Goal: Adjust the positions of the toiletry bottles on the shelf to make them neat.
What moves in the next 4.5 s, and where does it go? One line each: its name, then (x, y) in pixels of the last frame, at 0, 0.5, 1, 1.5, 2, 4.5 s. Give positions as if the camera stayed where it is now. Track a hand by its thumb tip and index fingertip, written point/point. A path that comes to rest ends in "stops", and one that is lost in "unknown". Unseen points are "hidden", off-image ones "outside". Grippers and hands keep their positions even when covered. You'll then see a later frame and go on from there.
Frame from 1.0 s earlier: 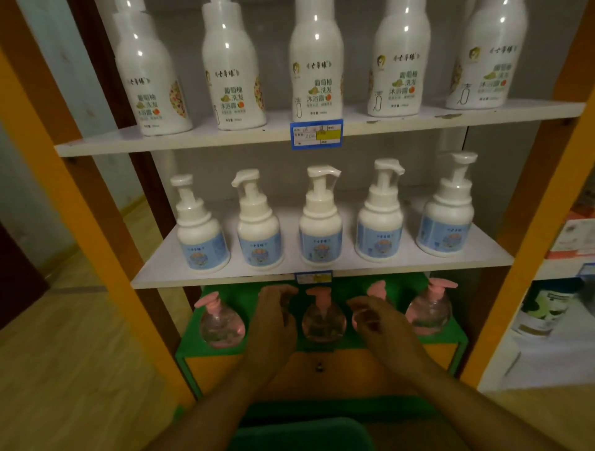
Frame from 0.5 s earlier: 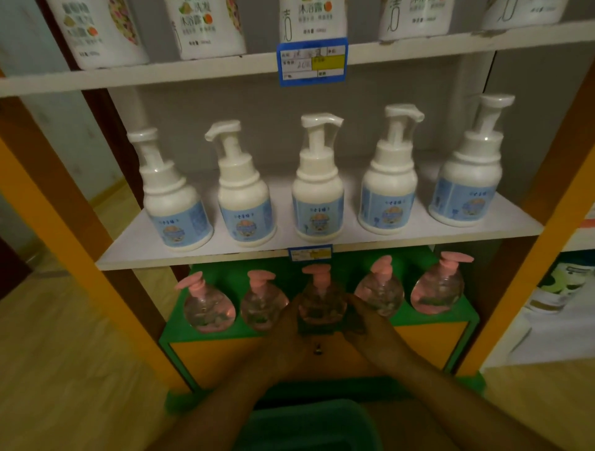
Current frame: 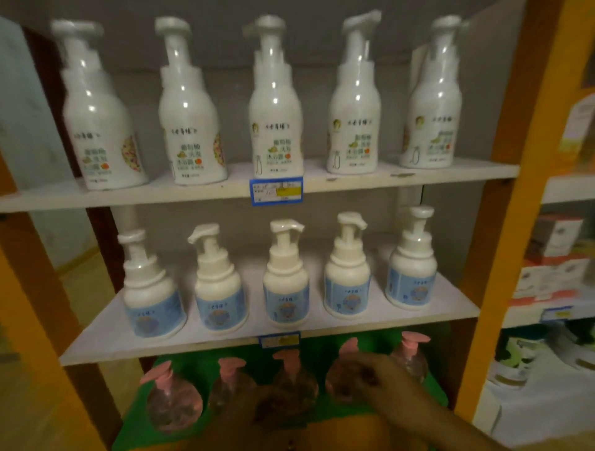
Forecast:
tall white pump bottle with fruit label: (354, 110) (354, 110) (354, 118) (353, 120) stops
round clear bottle with pink pump: (347, 372) (347, 372) (347, 372) (347, 372) (347, 372) (357, 379)
left hand: (255, 331)/(260, 320) (359, 163)/(352, 110) (347, 179)/(358, 143) (350, 174)/(356, 143) (317, 284)/(334, 248) (345, 387)/(354, 370)
right hand: (345, 379)/(330, 364) (391, 163)/(386, 125) (372, 167)/(365, 144) (371, 170)/(363, 146) (409, 254)/(395, 233) (381, 381)/(373, 355)

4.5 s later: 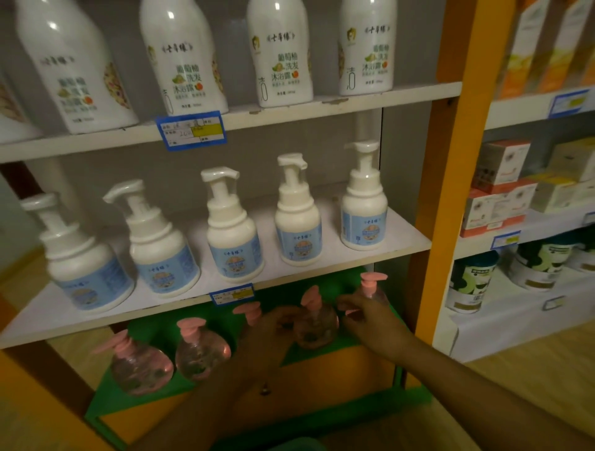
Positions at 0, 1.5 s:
tall white pump bottle with fruit label: (367, 45) (354, 47)
round clear bottle with pink pump: (315, 322) (352, 311)
left hand: (303, 330)/(312, 313) (379, 95)/(376, 52)
right hand: (339, 320)/(332, 298) (390, 89)/(384, 53)

